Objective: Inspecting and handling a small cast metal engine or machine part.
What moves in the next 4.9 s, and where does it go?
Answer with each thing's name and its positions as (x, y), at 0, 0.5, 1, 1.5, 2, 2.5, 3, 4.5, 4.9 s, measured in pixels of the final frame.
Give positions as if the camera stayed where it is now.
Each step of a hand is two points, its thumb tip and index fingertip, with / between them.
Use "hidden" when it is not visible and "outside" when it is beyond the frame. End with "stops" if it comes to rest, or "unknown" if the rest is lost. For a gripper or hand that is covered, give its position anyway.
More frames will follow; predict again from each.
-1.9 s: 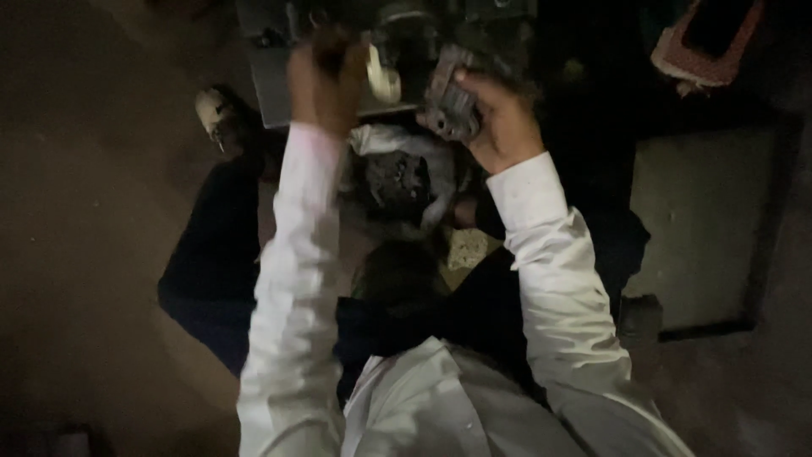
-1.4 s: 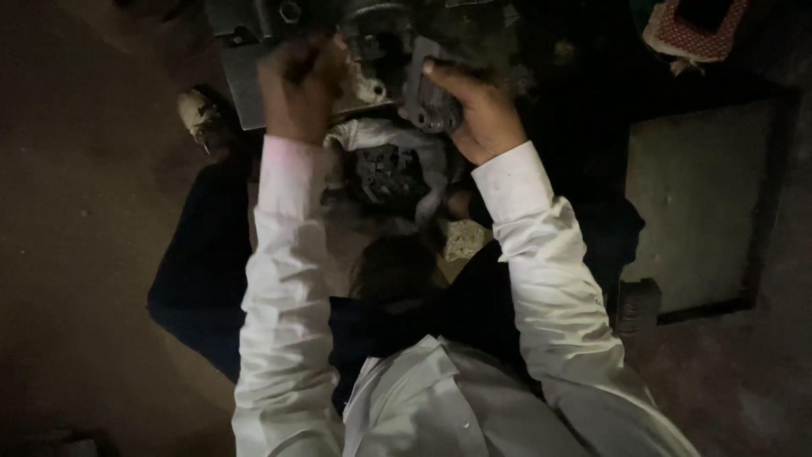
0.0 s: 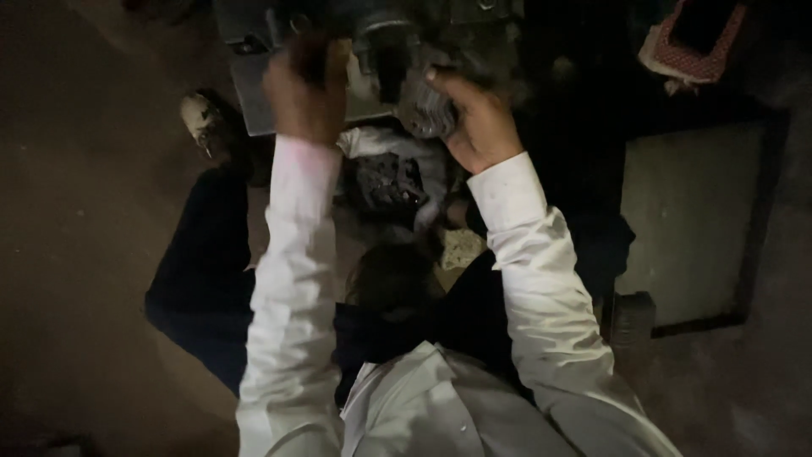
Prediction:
flat metal lever with hole: hidden hidden hidden hidden hidden hidden hidden (390, 84) (374, 54)
left hand: (325, 48)/(333, 51) (326, 44)/(331, 48) (385, 86)/(377, 69) (328, 38)/(327, 36) (329, 47)/(334, 55) (393, 84)/(388, 78) (322, 42)/(324, 47) (372, 62)/(373, 53) (329, 21)/(335, 19)
right hand: (440, 78)/(427, 71) (441, 74)/(426, 63) (424, 83)/(412, 76) (436, 74)/(420, 66) (437, 76)/(419, 67) (419, 79)/(414, 66) (431, 78)/(425, 63) (423, 65)/(414, 49) (435, 59)/(424, 44)

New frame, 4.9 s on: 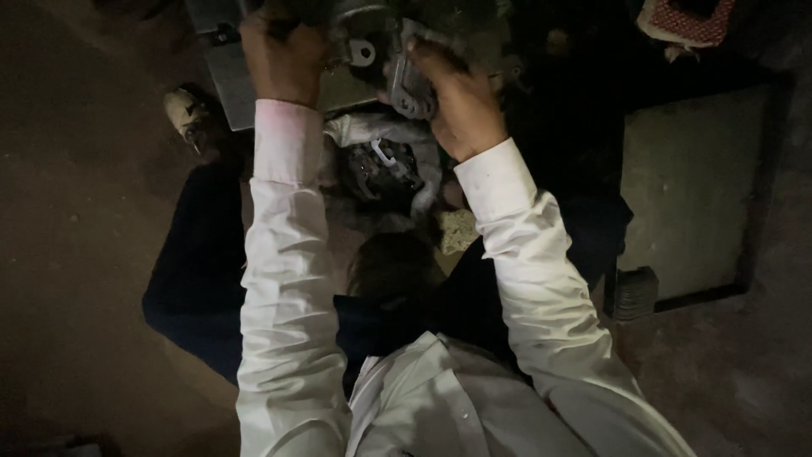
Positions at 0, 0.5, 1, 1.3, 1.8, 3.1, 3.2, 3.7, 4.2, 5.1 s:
stack of flat metal lever plates: (412, 81) (408, 94) (401, 85) (404, 89) (396, 90) (410, 78) (401, 83) (408, 80) hidden hidden
stack of flat metal lever plates: (637, 286) (637, 286) (637, 286) (637, 286) (637, 286) (637, 286) (637, 286) (637, 286) (637, 286) (631, 269)
left hand: (311, 17)/(317, 14) (342, 58)/(344, 54) (356, 58)/(340, 49) (324, 44)/(330, 40) (361, 69)/(353, 60) (315, 35)/(316, 30) (361, 59)/(346, 41) (311, 32)/(306, 25) (328, 56)/(330, 47) (368, 226)/(361, 209)
right hand: (422, 53)/(410, 38) (408, 63)/(398, 51) (410, 57)/(402, 41) (408, 54)/(395, 48) (400, 59)/(394, 41) (422, 50)/(410, 36) (416, 53)/(409, 36) (423, 48)/(407, 52) (408, 54)/(404, 29) (716, 201)/(716, 178)

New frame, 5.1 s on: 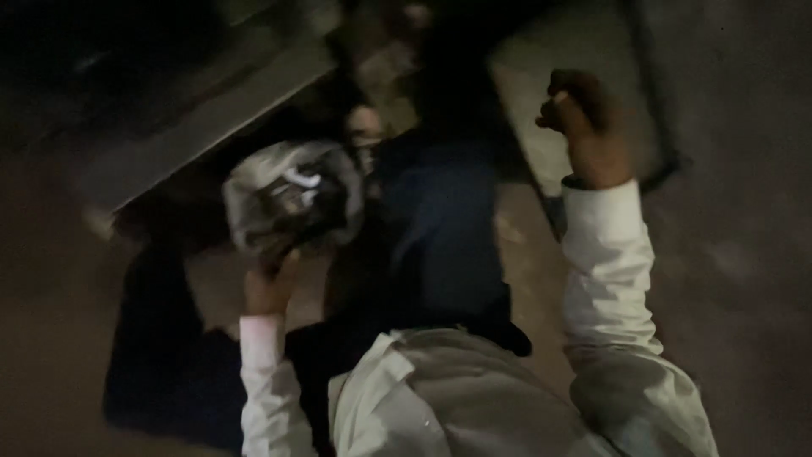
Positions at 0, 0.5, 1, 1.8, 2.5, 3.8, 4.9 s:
stack of flat metal lever plates: (556, 187) (565, 183) (561, 189) (559, 191) (257, 156) (253, 124) (258, 129)
left hand: (291, 255)/(281, 243) (315, 251)/(301, 241) (305, 255)/(297, 244) (433, 271)/(422, 225) (253, 186)/(264, 168) (137, 119)/(135, 108) (183, 129)/(184, 129)
right hand: (555, 101)/(551, 81) (581, 176)/(594, 174) (583, 187)/(592, 184) (581, 178)/(572, 171) (264, 174)/(227, 153) (247, 106)/(237, 107) (248, 109)/(239, 101)

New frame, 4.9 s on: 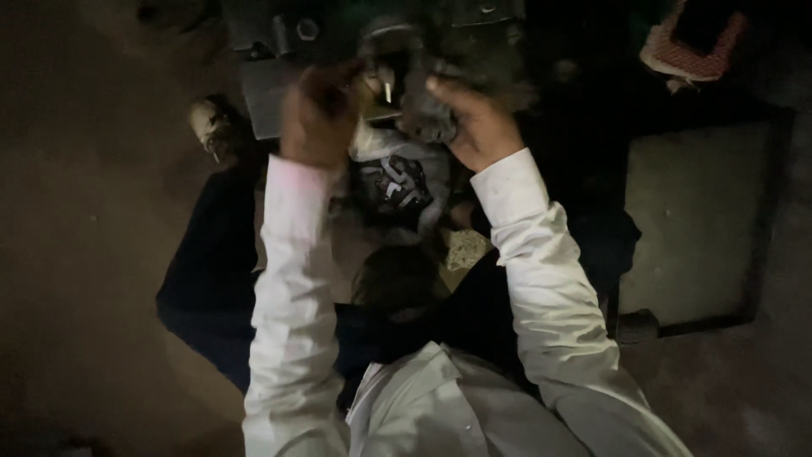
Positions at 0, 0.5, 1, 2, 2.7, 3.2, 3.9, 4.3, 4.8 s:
left hand: (368, 75)/(366, 74) (327, 31)/(333, 30) (404, 89)/(392, 74) (409, 91)/(404, 81) (347, 42)/(345, 37) (338, 40)/(338, 46) (359, 52)/(363, 56) (350, 50)/(350, 54) (341, 44)/(341, 53)
right hand: (438, 86)/(430, 75) (441, 76)/(426, 68) (431, 84)/(419, 81) (436, 85)/(423, 81) (454, 76)/(439, 70) (453, 72)/(442, 61) (444, 75)/(432, 67) (443, 74)/(431, 65) (444, 76)/(425, 71)

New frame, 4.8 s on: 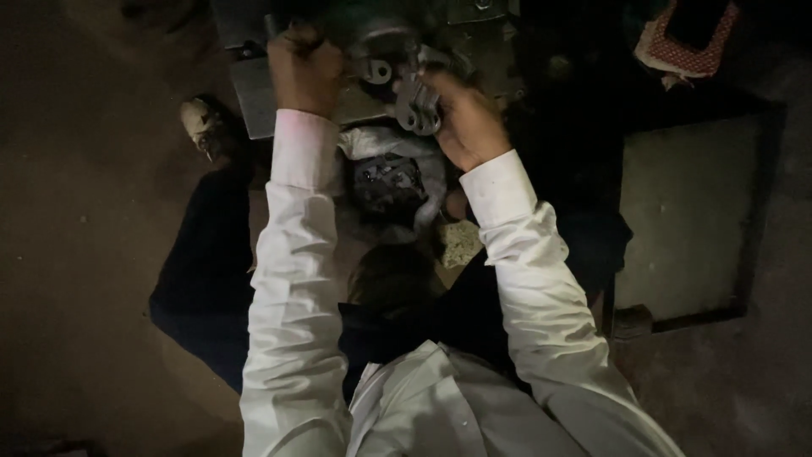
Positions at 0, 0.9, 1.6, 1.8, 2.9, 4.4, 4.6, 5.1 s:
stack of flat metal lever plates: (419, 96) (420, 93) (412, 94) (421, 100) (414, 113) (410, 99) (422, 100) (420, 96)
flat metal lever with hole: hidden hidden hidden hidden hidden (372, 113) (373, 103) (372, 77)
left hand: (329, 42)/(329, 51) (321, 46)/(319, 43) (321, 37)/(314, 39) (314, 40)/(317, 37) (391, 94)/(374, 78) (354, 89)/(356, 87) (354, 83)/(355, 78) (322, 44)/(320, 43)
right hand: (433, 73)/(413, 69) (431, 74)/(417, 62) (434, 75)/(416, 68) (432, 72)/(423, 58) (416, 87)/(411, 75) (416, 78)/(395, 78) (434, 75)/(415, 69) (430, 69)/(415, 62)

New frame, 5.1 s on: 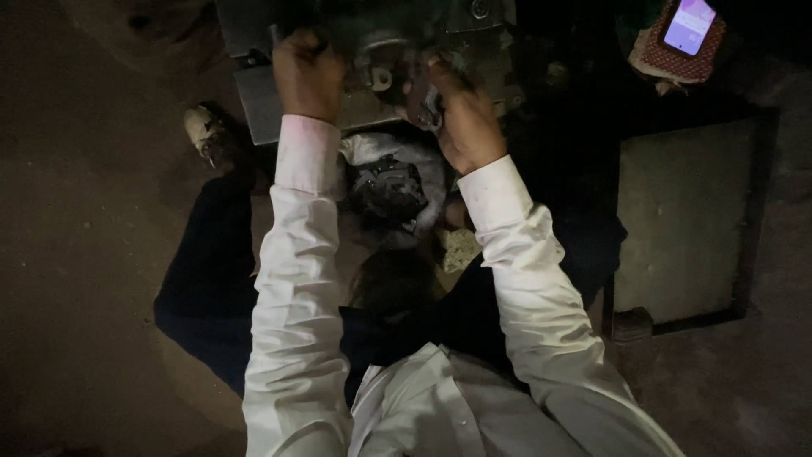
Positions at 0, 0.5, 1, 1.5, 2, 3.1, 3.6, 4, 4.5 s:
stack of flat metal lever plates: (425, 95) (417, 104) (426, 92) (413, 98) (430, 83) (395, 98) hidden hidden hidden
small stack of flat metal lever plates: (632, 325) (632, 325) (632, 325) (632, 325) (632, 325) (632, 325) (632, 325) (619, 310) (609, 299)
left hand: (327, 45)/(325, 44) (354, 73)/(357, 75) (338, 46)/(330, 46) (401, 89)/(390, 85) (333, 45)/(333, 42) (373, 86)/(372, 78) (318, 44)/(317, 45) (317, 168)/(308, 156) (337, 198)/(333, 191)
right hand: (435, 69)/(420, 62) (418, 74)/(408, 66) (437, 61)/(420, 50) (428, 75)/(426, 59) (440, 61)/(422, 60) (416, 75)/(403, 65) (436, 59)/(427, 40) (696, 204)/(688, 170) (615, 330)/(631, 294)

